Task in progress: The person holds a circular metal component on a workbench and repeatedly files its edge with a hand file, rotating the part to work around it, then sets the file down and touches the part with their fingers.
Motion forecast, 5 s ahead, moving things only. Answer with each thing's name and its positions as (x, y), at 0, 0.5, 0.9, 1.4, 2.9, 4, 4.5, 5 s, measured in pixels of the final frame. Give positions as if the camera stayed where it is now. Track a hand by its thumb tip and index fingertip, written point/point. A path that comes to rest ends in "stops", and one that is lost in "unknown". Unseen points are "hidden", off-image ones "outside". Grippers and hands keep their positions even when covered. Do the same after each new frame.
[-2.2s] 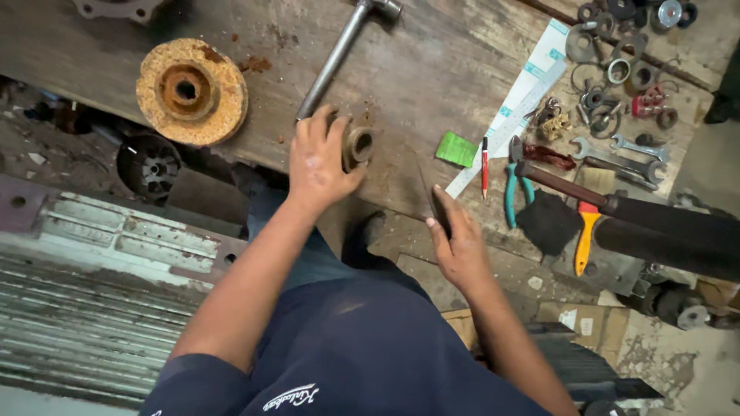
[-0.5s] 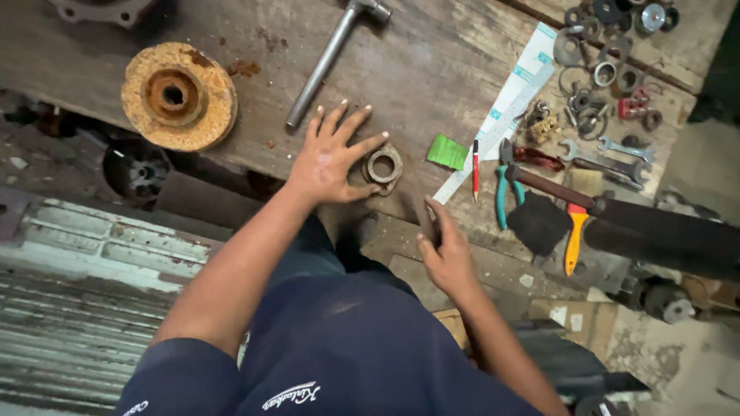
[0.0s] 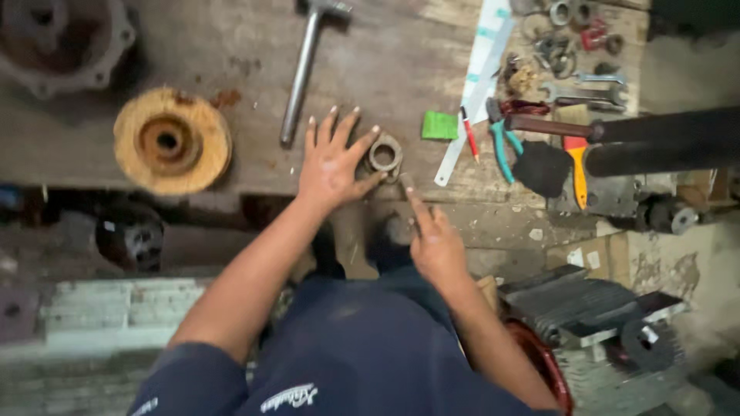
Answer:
small metal flange with round bore: (385, 155) (381, 164) (381, 165) (379, 163) (377, 163) (372, 160) stops
flat hand file: (413, 208) (397, 213) (393, 212) (403, 203) (403, 186) (396, 190) (401, 180) (392, 186)
left hand: (381, 178)/(376, 130) (381, 186)/(382, 142) (376, 189)/(380, 143) (377, 185)/(379, 143) (377, 184)/(375, 142) (364, 183)/(373, 139) (375, 171)/(371, 138) (372, 184)/(365, 137)
right hand: (413, 228)/(410, 191) (395, 237)/(397, 202) (393, 237)/(395, 202) (404, 225)/(409, 193) (399, 217)/(401, 182) (402, 217)/(398, 173) (401, 201)/(399, 166) (396, 214)/(393, 173)

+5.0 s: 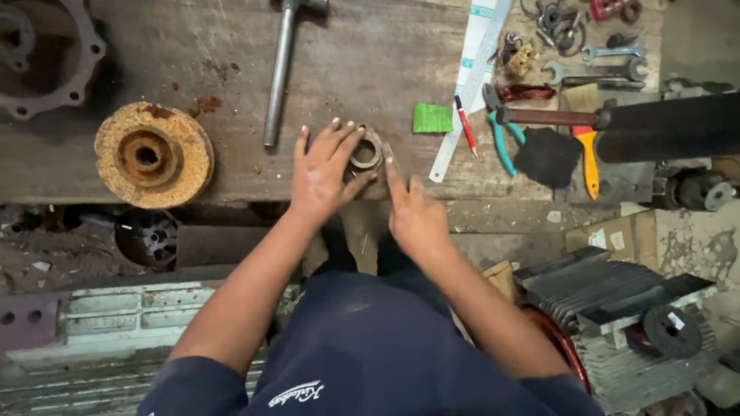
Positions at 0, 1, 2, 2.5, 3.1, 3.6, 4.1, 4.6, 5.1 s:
left hand: (371, 177)/(360, 129) (366, 187)/(358, 126) (361, 194)/(364, 137) (376, 183)/(361, 134) (379, 184)/(359, 143) stops

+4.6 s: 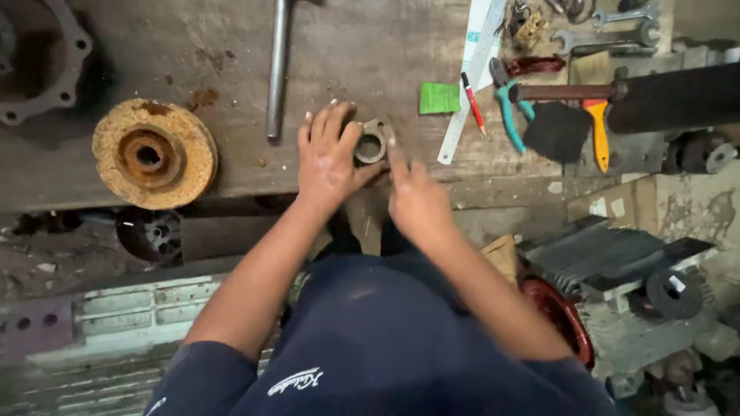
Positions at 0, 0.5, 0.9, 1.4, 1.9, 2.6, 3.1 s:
small metal flange with round bore: (369, 146) (371, 145) (370, 146) (369, 146) (371, 148) (365, 137) (370, 130)
left hand: (377, 170)/(360, 126) (379, 169)/(360, 128) (381, 168)/(360, 127) (381, 166)/(360, 127) (379, 169)/(361, 129) (380, 160)/(360, 113) (373, 160)/(370, 108)
right hand: (397, 186)/(394, 143) (399, 182)/(394, 141) (394, 174)/(393, 139) (396, 176)/(394, 138) (403, 184)/(393, 143) (417, 190)/(407, 156) (421, 183)/(403, 144)

